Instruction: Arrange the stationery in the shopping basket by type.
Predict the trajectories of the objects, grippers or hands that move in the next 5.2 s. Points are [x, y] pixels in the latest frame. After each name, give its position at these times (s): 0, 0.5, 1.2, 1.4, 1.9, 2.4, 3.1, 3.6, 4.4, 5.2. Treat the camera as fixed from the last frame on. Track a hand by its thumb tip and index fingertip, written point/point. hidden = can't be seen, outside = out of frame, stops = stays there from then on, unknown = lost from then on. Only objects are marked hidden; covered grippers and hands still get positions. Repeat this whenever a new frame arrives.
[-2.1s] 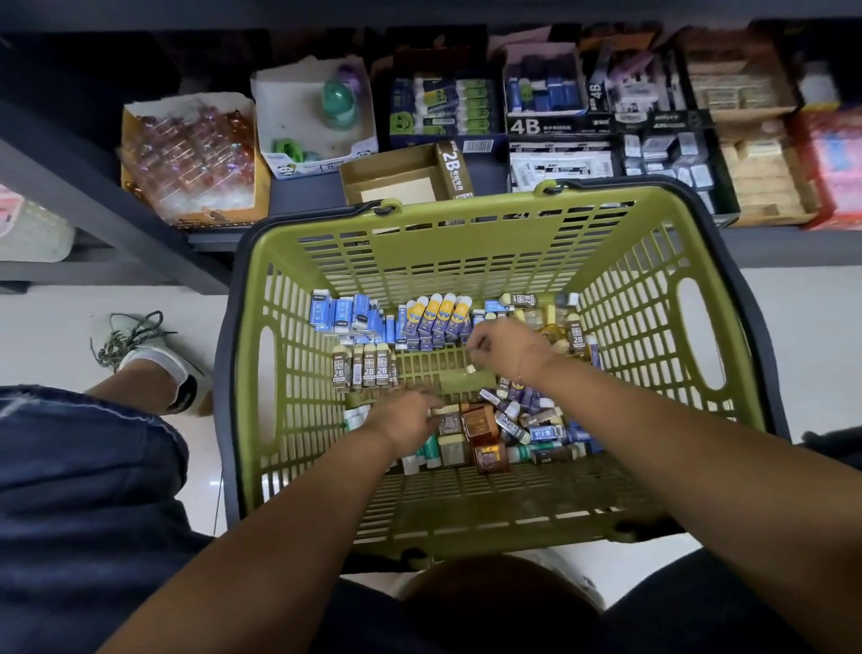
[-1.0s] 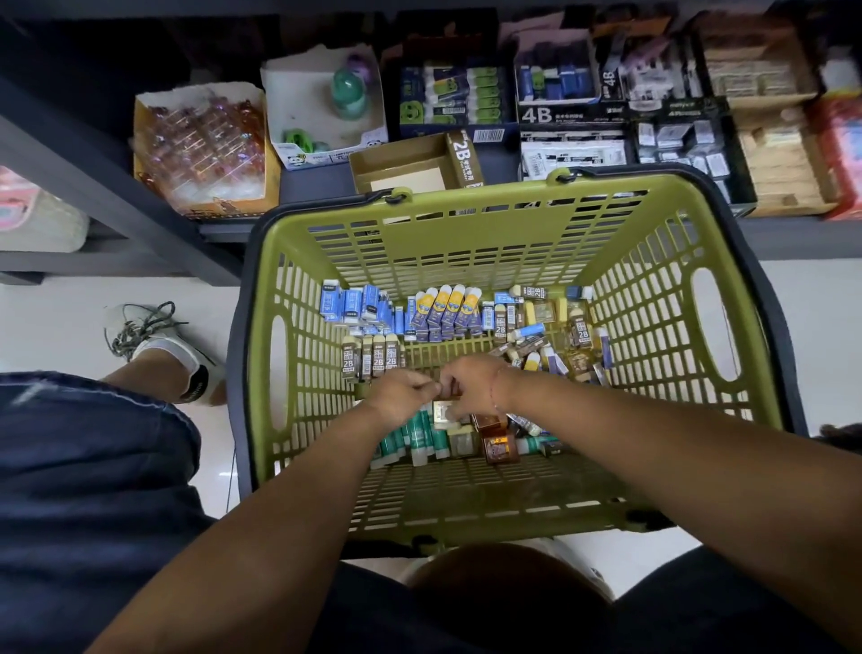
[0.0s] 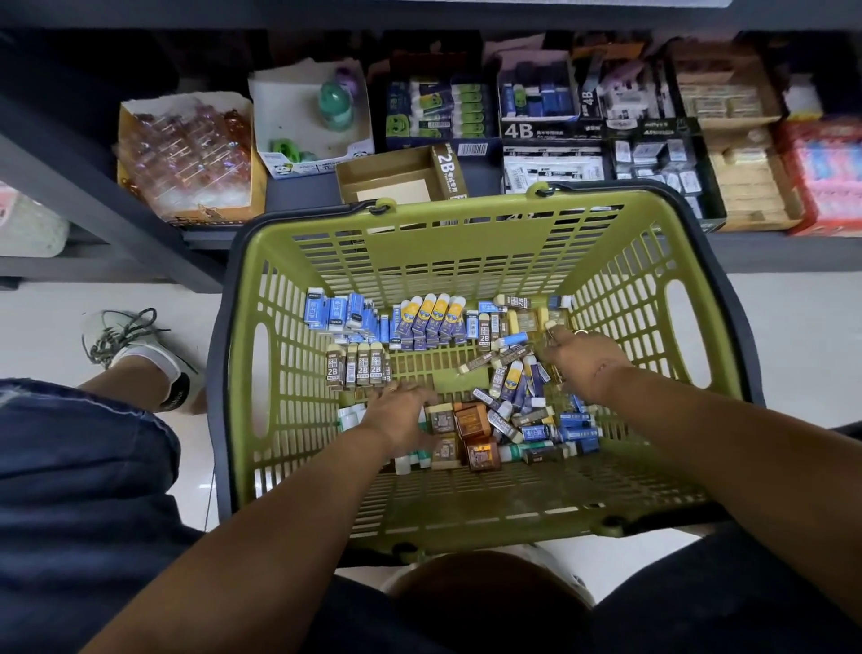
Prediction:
brown 2B eraser: [561, 334] [561, 334] [561, 334] [557, 335] [548, 337] [504, 328] [412, 350] [357, 364] [376, 363] [376, 363]
left hand: [442, 441]/[437, 395] [437, 423]/[432, 398] [425, 407]/[429, 403] [430, 416]/[432, 406] [430, 408]/[431, 406] [429, 387]/[426, 394] [389, 379]/[383, 372] [370, 405]/[374, 415] [428, 410]/[432, 401] [426, 402]/[438, 396]
right hand: [570, 370]/[552, 352] [572, 381]/[554, 357] [430, 417]/[441, 402] [518, 336]/[510, 320] [544, 360]/[541, 316] [484, 362]/[493, 327] [397, 370]/[396, 362] [358, 360]/[364, 355] [552, 361]/[540, 301] [554, 357]/[553, 326]

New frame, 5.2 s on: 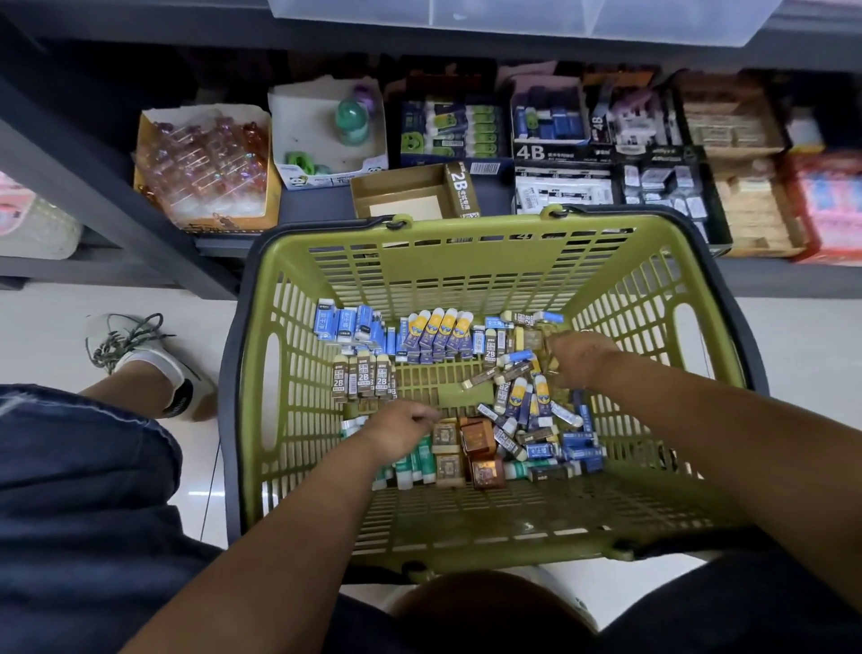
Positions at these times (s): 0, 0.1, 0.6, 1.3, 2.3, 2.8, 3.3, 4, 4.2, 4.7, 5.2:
yellow translucent sharpener: [529, 338] [529, 338] [529, 338] [529, 338] [540, 335] [451, 457] stops
left hand: [432, 417]/[443, 411] [432, 410]/[442, 409] [420, 438]/[427, 438] [424, 451]/[426, 432] [446, 431]/[446, 417] [448, 437]/[447, 417] [455, 392]/[455, 384] [514, 409]/[494, 399] [519, 412]/[507, 413] [514, 411]/[502, 406] [518, 401]/[514, 399]
right hand: [560, 376]/[559, 345] [558, 372]/[558, 340] [434, 466]/[424, 425] [435, 431]/[426, 421] [540, 342]/[549, 337] [449, 437]/[452, 429] [476, 378]/[515, 335] [536, 433]/[546, 376] [534, 441]/[548, 380] [515, 433]/[541, 378] [523, 419]/[524, 390]

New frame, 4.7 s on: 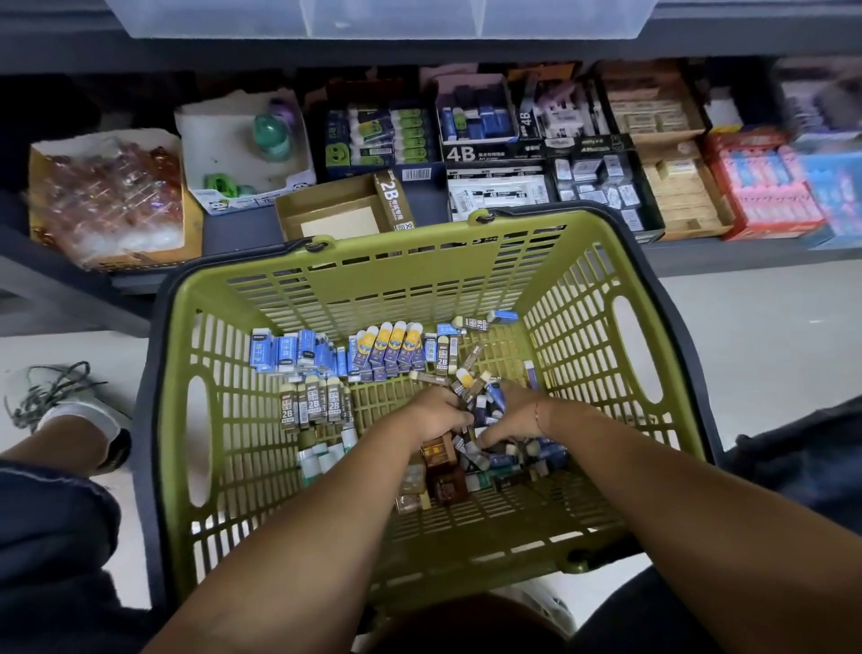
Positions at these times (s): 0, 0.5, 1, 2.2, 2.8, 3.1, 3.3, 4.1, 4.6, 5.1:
bunch of assorted erasers: [480, 402] [484, 400] [508, 374] [470, 348] [453, 354] [445, 359] [432, 360] [338, 419] [342, 421] [352, 380]
blue eraser: hidden hidden [528, 356] [523, 314] [480, 326] [471, 333] [462, 327] [306, 344] stops
yellow and purple eraser: hidden hidden hidden hidden hidden hidden hidden hidden [344, 387] [361, 360]
left hand: [473, 419]/[462, 414] [475, 408]/[472, 406] [504, 399]/[487, 360] [446, 335]/[449, 317] [419, 320]/[476, 322] [418, 319]/[470, 321] [409, 316]/[458, 322] [330, 373]/[349, 386] [330, 376]/[345, 394] [352, 343]/[361, 356]
right hand: [477, 441]/[499, 380] [482, 426]/[483, 394] [497, 391]/[492, 372] [484, 321]/[475, 324] [461, 331]/[456, 322] [455, 337]/[448, 337] [458, 331]/[451, 347] [299, 349]/[307, 353] [380, 335]/[389, 314] [383, 351]/[394, 332]

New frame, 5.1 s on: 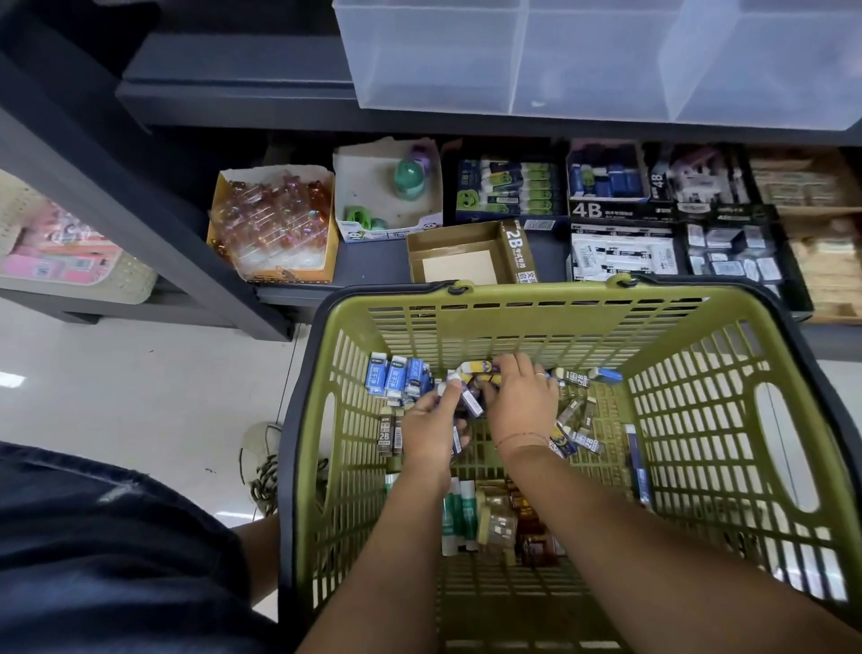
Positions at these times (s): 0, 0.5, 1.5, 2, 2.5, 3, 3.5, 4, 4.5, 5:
bunch of assorted erasers: [458, 418] [458, 423] [465, 426] [453, 458] [437, 463] [447, 469] [452, 482] [474, 467] [473, 458] [458, 466]
yellow and purple eraser: [469, 399] [467, 403] [479, 399] [519, 400] [509, 381] stops
yellow and purple eraser: hidden hidden hidden hidden [441, 439] [458, 440] [523, 392] stops
yellow and purple eraser: hidden hidden hidden hidden hidden [452, 475] [459, 479] [485, 463] [486, 451] [532, 384]
left hand: [460, 380]/[467, 395] [457, 384]/[463, 396] [467, 380]/[476, 392] [460, 404]/[482, 426] [443, 414]/[464, 425] [467, 416]/[480, 435] [470, 428]/[484, 456] [491, 457]/[498, 440] [495, 444]/[481, 440] [481, 453]/[476, 451]
right hand: [482, 391]/[495, 374] [498, 377]/[511, 376] [522, 378]/[514, 375] [512, 403]/[509, 385] [513, 374]/[514, 376] [484, 387]/[484, 396] [532, 375]/[523, 393] [521, 381]/[518, 375] [480, 435]/[483, 440] [536, 373]/[538, 370]

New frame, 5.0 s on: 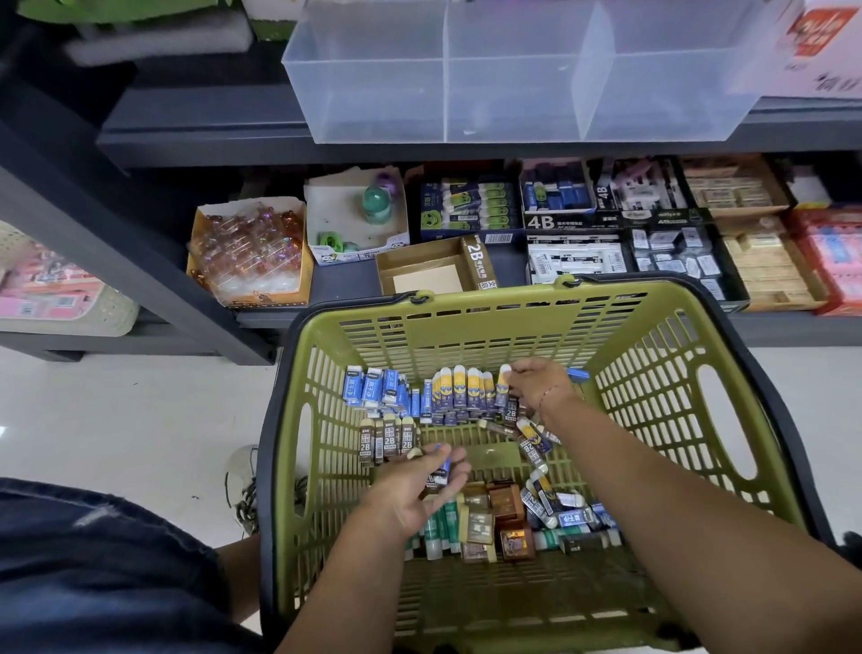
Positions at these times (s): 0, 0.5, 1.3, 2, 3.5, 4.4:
bunch of assorted erasers: [434, 468] [439, 457] [417, 458] hidden hidden hidden
small bunch of mostly brown erasers: hidden hidden [538, 421] [538, 421] [534, 428] [504, 436]
left hand: [455, 453]/[452, 454] [459, 445]/[457, 439] [415, 440]/[429, 441] [368, 376]/[375, 372] [504, 494]/[490, 466] [481, 380]/[510, 384]
right hand: [505, 376]/[508, 373] [503, 391]/[498, 396] [435, 394]/[430, 399] [415, 455]/[428, 451] [519, 450]/[532, 407] [489, 445]/[491, 419]

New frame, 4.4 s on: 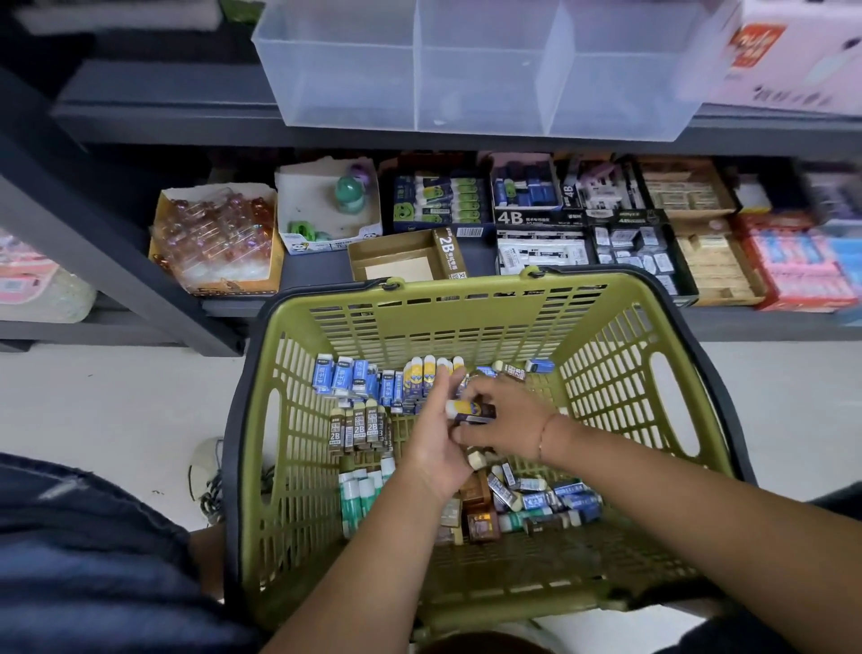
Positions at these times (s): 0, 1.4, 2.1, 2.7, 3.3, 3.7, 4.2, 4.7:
small bunch of mostly brown erasers: [470, 415] [344, 469] [359, 489] [381, 475] [390, 471] [393, 468] [395, 471] [396, 477]
left hand: [450, 366]/[478, 372] [351, 419]/[356, 415] [365, 437]/[384, 431] [398, 436]/[406, 429] [403, 439]/[409, 430] [404, 442]/[408, 432] [407, 441]/[411, 431] [400, 438]/[417, 448]
right hand: [457, 430]/[459, 405] [370, 420]/[372, 407] [374, 478]/[360, 455] [476, 375]/[479, 382] [469, 404]/[469, 373] [491, 402]/[488, 376] [474, 400]/[482, 403] [470, 431]/[482, 433]

